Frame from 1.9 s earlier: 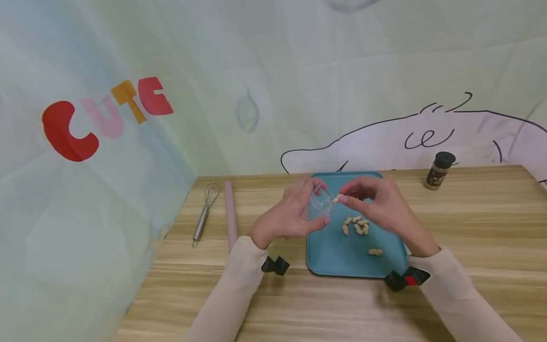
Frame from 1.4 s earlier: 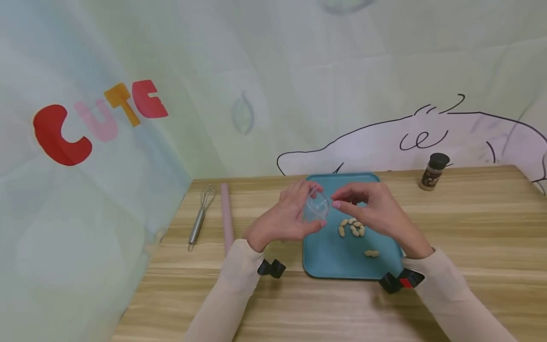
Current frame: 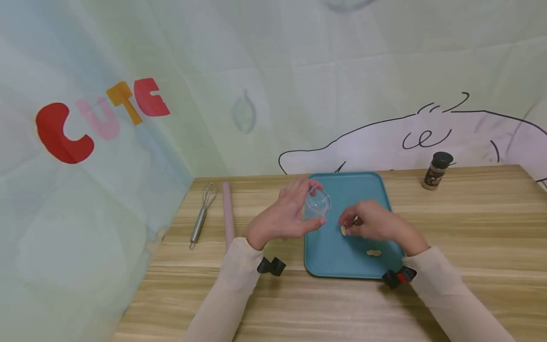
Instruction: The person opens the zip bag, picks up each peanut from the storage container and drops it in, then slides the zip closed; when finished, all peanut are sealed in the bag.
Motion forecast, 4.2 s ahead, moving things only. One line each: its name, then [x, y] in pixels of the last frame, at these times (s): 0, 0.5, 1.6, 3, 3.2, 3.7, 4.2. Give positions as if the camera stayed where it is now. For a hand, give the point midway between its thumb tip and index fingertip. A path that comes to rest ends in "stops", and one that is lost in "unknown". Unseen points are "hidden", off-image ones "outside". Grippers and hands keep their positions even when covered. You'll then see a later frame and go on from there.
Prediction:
peanut in shell: [343, 230] [342, 231] [345, 224] [332, 199] [331, 199] hidden hidden
right hand: [331, 228] [330, 231] [334, 223] [325, 199] [324, 199] [323, 200] [328, 196]

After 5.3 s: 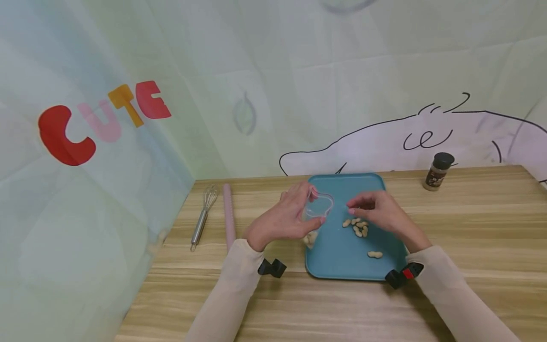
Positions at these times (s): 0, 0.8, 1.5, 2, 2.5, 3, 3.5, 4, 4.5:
peanut in shell: [346, 223] [346, 223] [344, 215] [343, 203] [338, 195] [335, 195] hidden hidden hidden
right hand: [337, 208] [334, 220] [334, 214] [333, 201] [330, 194] [326, 194] [324, 197] [327, 194] [329, 194]

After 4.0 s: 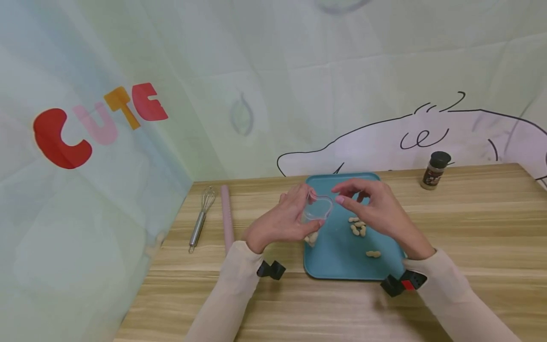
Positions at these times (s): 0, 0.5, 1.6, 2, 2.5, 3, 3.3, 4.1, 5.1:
peanut in shell: [354, 219] [354, 219] [354, 219] [354, 219] [352, 219] [351, 212] [349, 203] [338, 196] [330, 202]
right hand: [324, 194] [327, 194] [343, 207] [344, 213] [344, 216] [344, 211] [341, 202] [330, 195] [322, 201]

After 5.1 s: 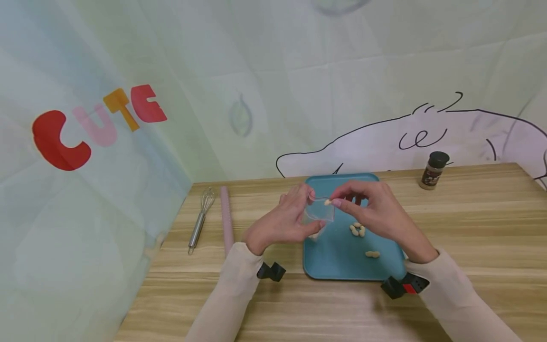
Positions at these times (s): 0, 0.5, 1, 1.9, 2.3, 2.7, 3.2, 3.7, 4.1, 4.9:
peanut in shell: [357, 225] [357, 225] [357, 225] [357, 225] [357, 225] [357, 225] [358, 223] [357, 221] [356, 212] [346, 200]
right hand: [321, 201] [321, 201] [325, 197] [341, 205] [347, 212] [349, 219] [349, 220] [349, 218] [349, 211] [339, 200]

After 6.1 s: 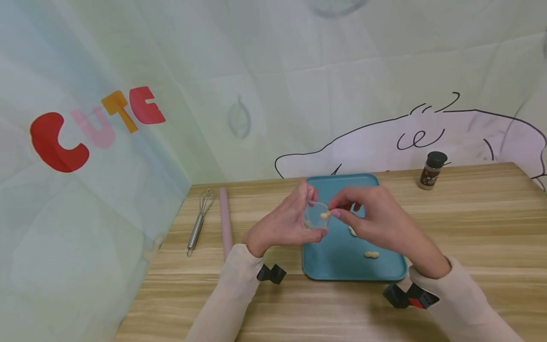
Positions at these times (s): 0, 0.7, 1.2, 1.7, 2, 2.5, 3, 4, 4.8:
peanut in shell: [352, 232] [352, 232] [352, 232] [352, 232] [352, 232] [352, 230] [353, 229] [351, 218] [339, 206]
right hand: [321, 212] [325, 211] [333, 218] [341, 220] [341, 226] [340, 228] [340, 229] [340, 218] [327, 207]

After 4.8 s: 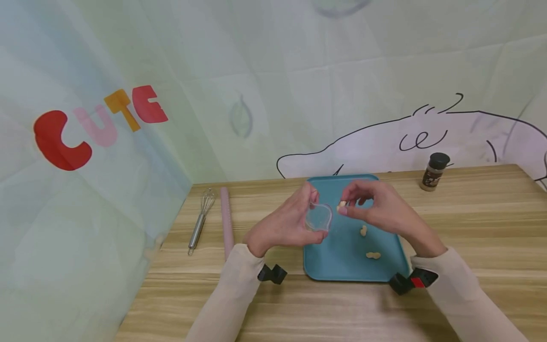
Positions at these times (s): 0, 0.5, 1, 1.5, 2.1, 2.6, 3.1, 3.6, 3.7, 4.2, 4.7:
peanut in shell: [341, 206] [337, 204] [331, 210] [330, 214] hidden hidden hidden hidden hidden hidden hidden
right hand: [329, 207] [325, 203] [321, 209] [321, 212] [322, 210] [328, 208] [339, 215] [349, 226] stops

